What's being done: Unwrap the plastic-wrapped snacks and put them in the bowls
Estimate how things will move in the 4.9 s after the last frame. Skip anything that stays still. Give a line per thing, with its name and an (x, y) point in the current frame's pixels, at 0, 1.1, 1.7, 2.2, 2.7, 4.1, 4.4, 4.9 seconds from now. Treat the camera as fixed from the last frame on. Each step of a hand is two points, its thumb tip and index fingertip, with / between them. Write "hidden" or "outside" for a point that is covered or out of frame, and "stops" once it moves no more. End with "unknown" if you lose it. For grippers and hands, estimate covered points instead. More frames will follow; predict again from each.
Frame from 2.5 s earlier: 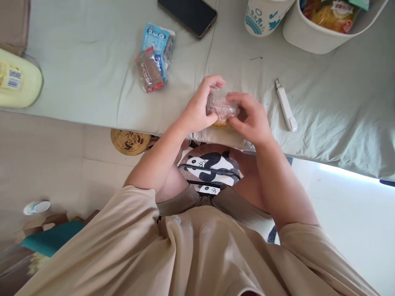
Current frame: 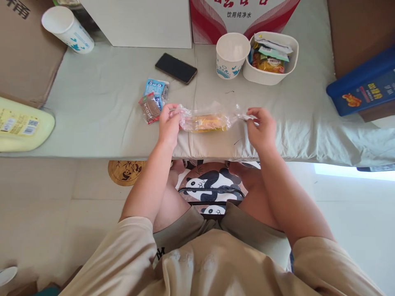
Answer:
yellow snack packet: (210, 124) (207, 127) (210, 131) (217, 129) (259, 108) (255, 47) stops
clear plastic wrap: (210, 118) (197, 127) (204, 127) (209, 127) (210, 130) (208, 129) (199, 132) (202, 127)
white utility knife: (246, 117) (256, 123) stops
left hand: (181, 108)/(182, 105) (181, 112)/(176, 104) (200, 120)/(198, 127) (201, 113)/(202, 113) (194, 114)/(198, 113) (202, 122)/(201, 115) (179, 121)/(178, 111) (184, 135)/(186, 129)
right hand: (249, 120)/(244, 115) (227, 138)/(222, 140) (219, 142)/(218, 138) (221, 136)/(221, 121) (254, 118)/(269, 108) (217, 139)/(213, 125) (214, 160)/(209, 149) (221, 146)/(213, 141)

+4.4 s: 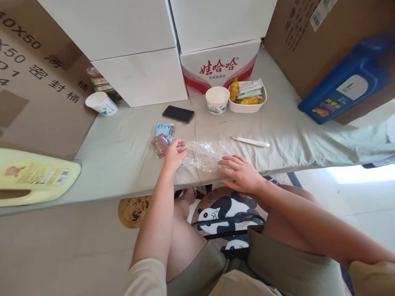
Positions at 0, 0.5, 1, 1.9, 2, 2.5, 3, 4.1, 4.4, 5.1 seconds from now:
clear plastic wrap: (205, 157) (207, 153) (210, 151) (209, 149) (210, 151) (214, 159) (223, 170) (215, 159) (218, 159) (217, 161)
left hand: (187, 151)/(186, 144) (193, 162)/(194, 157) (188, 154)/(186, 154) (182, 147)/(177, 147) (183, 149)/(178, 147) (189, 153)/(182, 140) (203, 158)/(206, 146) (202, 145)/(204, 151) (210, 160)/(208, 155) (210, 153)/(207, 143)
right hand: (224, 180)/(217, 171) (227, 166)/(219, 163) (237, 154)/(236, 156) (239, 138)/(239, 143) (237, 140)/(235, 142) (237, 160)/(232, 140) (219, 162)/(215, 144) (231, 147)/(230, 148) (236, 138)/(233, 134) (224, 159)/(228, 131)

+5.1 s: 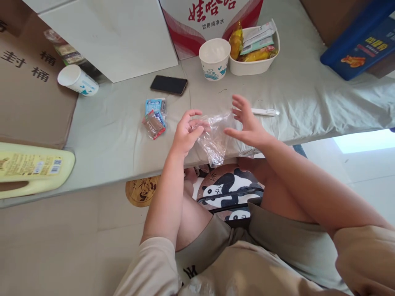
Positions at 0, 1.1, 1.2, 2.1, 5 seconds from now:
left hand: (205, 128)/(202, 116) (204, 131)/(201, 131) (202, 133)/(200, 123) (215, 130)/(217, 125) (215, 139)/(219, 140)
right hand: (223, 133)/(227, 98) (238, 110)/(234, 122) (228, 123)/(234, 115) (219, 135)/(222, 125) unknown

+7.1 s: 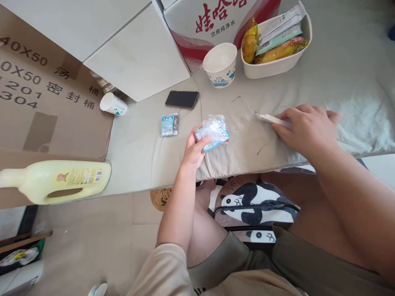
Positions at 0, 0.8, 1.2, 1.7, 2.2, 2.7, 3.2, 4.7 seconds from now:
white utility knife: (275, 120) (242, 130) (274, 117) stops
red and blue snack packet bundle: (212, 133) (205, 128) (232, 135) (233, 139) (237, 137) (239, 144) (235, 145) (274, 33)
clear plastic wrap: (213, 131) (205, 127) (233, 133) (229, 135) (246, 136) (234, 162) (234, 167) (234, 163)
left hand: (212, 136)/(205, 127) (203, 133)/(190, 118) (215, 135)/(212, 124) (222, 136)/(219, 136) (223, 134)/(222, 128) (213, 155)/(209, 148) (222, 160)/(220, 159) (229, 147)/(217, 148)
right hand: (273, 124)/(279, 125) (243, 130)/(243, 133) (260, 123)/(251, 112) (245, 136)/(239, 139) (285, 124)/(278, 116) (262, 177)/(252, 179) (243, 158)/(228, 142) (253, 145)/(247, 145)

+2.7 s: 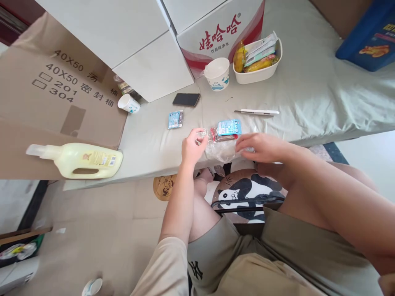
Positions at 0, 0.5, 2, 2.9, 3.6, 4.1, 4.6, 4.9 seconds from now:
red and blue snack packet bundle: (227, 129) (225, 131) (253, 50) stops
clear plastic wrap: (222, 141) (224, 148) (224, 140) (222, 139) (228, 139) (221, 140) (215, 135) (216, 139)
left hand: (207, 137)/(205, 133) (215, 143)/(213, 141) (219, 129)/(210, 130) (211, 132)/(213, 133) (221, 137)/(224, 128) (201, 131)/(204, 133) (188, 123)/(187, 125) (187, 124)/(187, 126)
right hand: (242, 151)/(236, 155) (230, 141)/(219, 129) (235, 127)/(232, 127) (232, 140)/(228, 131) (238, 131)/(234, 125) (238, 131)/(236, 126) (240, 120)/(244, 122) (240, 119)/(242, 118)

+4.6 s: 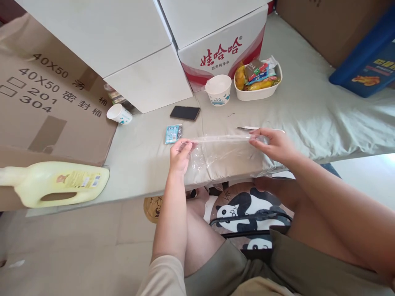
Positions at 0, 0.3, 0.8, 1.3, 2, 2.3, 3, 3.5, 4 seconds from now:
clear plastic wrap: (222, 155) (223, 158) (229, 175) (224, 150) (222, 153) (225, 156) (225, 147) (222, 146) (229, 141)
left hand: (193, 142)/(191, 143) (190, 141)/(190, 143) (189, 131)/(208, 136) (210, 137)/(201, 123) (213, 155)/(212, 151) (213, 152)/(209, 134) (217, 147)/(217, 143) (211, 146)/(204, 140) (229, 149)/(227, 146)
right hand: (250, 140)/(253, 142) (251, 139)/(251, 137) (224, 164)/(232, 169) (229, 146)/(225, 139) (232, 153)/(235, 157) (238, 134)/(236, 127) (229, 145)/(232, 145) (232, 146)/(235, 135) (230, 149)/(233, 145)

